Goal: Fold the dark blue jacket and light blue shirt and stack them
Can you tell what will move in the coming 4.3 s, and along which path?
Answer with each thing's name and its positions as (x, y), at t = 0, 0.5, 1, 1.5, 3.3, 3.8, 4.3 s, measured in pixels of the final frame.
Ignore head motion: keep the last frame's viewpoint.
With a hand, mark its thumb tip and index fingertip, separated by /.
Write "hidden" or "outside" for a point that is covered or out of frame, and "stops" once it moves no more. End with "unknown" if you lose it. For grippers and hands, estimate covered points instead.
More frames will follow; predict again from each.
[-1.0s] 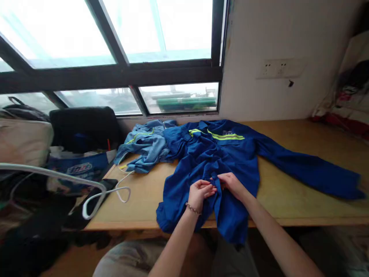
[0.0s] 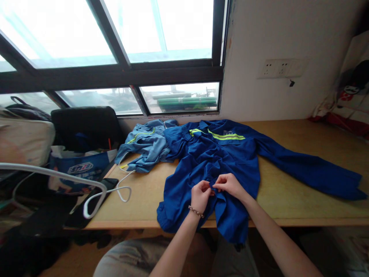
dark blue jacket: (218, 163) (219, 163) (218, 164) (219, 163) (226, 183) (231, 188) (236, 194)
left hand: (214, 188)/(212, 186) (212, 184)/(208, 186) (211, 189)/(206, 185) (211, 189)/(209, 185) (141, 209)/(140, 208) unknown

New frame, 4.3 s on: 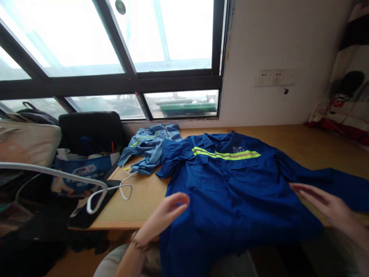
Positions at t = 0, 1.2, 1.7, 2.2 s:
dark blue jacket: (234, 192) (235, 182) stops
left hand: (185, 207)/(189, 199) (183, 153)/(183, 150) unknown

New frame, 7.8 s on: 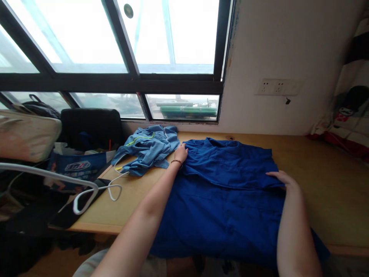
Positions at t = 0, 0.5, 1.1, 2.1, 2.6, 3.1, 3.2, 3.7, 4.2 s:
dark blue jacket: (226, 192) (225, 193) (224, 193) (227, 190) (236, 185) (234, 212) (235, 211) (229, 207) (228, 183)
left hand: (187, 150)/(186, 146) (182, 148)/(181, 151) (200, 151)/(197, 146) (192, 128)/(186, 124) (183, 124)/(179, 119) (160, 227)/(162, 208) (160, 224)/(159, 197) (176, 207)/(183, 184) unknown
right hand: (266, 172)/(266, 173) (277, 162)/(277, 165) (246, 164)/(251, 159) (267, 137)/(269, 135) (298, 128)/(300, 122) (326, 233)/(360, 213) (317, 239)/(337, 216) (274, 204)/(260, 183) (254, 177)/(247, 158)

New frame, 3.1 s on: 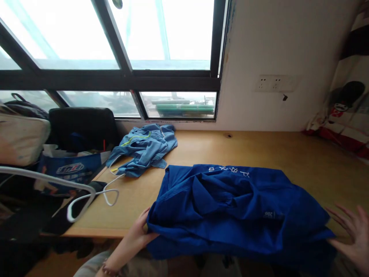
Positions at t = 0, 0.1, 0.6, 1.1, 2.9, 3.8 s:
dark blue jacket: (234, 209) (235, 208) (229, 206) (227, 182) (229, 196) (228, 198)
left hand: (159, 229)/(161, 209) (159, 226)/(157, 198) (176, 207)/(182, 184) unknown
right hand: (324, 226)/(356, 206) (315, 233)/(335, 211) (273, 201)/(259, 180) (253, 174)/(246, 155) outside (282, 250)/(277, 236)

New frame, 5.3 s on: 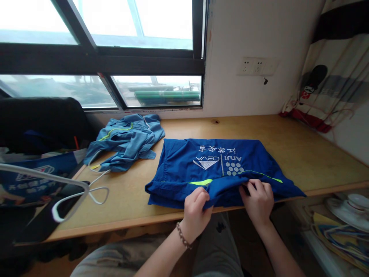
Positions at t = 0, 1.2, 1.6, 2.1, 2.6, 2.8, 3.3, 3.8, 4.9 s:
left hand: (210, 201)/(210, 205) (206, 171)/(206, 172) (203, 170)/(202, 168) (236, 196)/(238, 174) (217, 188)/(218, 181) (213, 182)/(210, 175) (206, 175)/(204, 173) (163, 191)/(162, 178) (210, 199)/(204, 182)
right hand: (244, 186)/(245, 185) (250, 179)/(246, 178) (249, 169)/(246, 167) (249, 170)/(247, 166) (249, 183)/(248, 181) (244, 183)/(245, 177) (242, 173)/(243, 173) unknown

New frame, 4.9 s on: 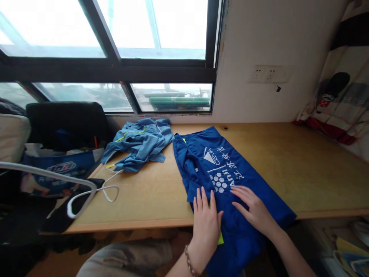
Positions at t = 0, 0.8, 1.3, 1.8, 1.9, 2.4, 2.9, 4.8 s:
dark blue jacket: (226, 185) (257, 180) (274, 168) (288, 158) stops
light blue shirt: (139, 143) (139, 143) (139, 143) (139, 143) (139, 143) (140, 142) (190, 172) (222, 179)
left hand: (218, 208)/(213, 190) (243, 210)/(241, 186) (244, 217)/(242, 196) (244, 218)/(241, 198) (243, 217)/(241, 199) (156, 156)/(149, 151) (185, 178)/(190, 179) (207, 198)/(212, 193)
right hand: (234, 205)/(229, 195) (260, 200)/(259, 187) unknown

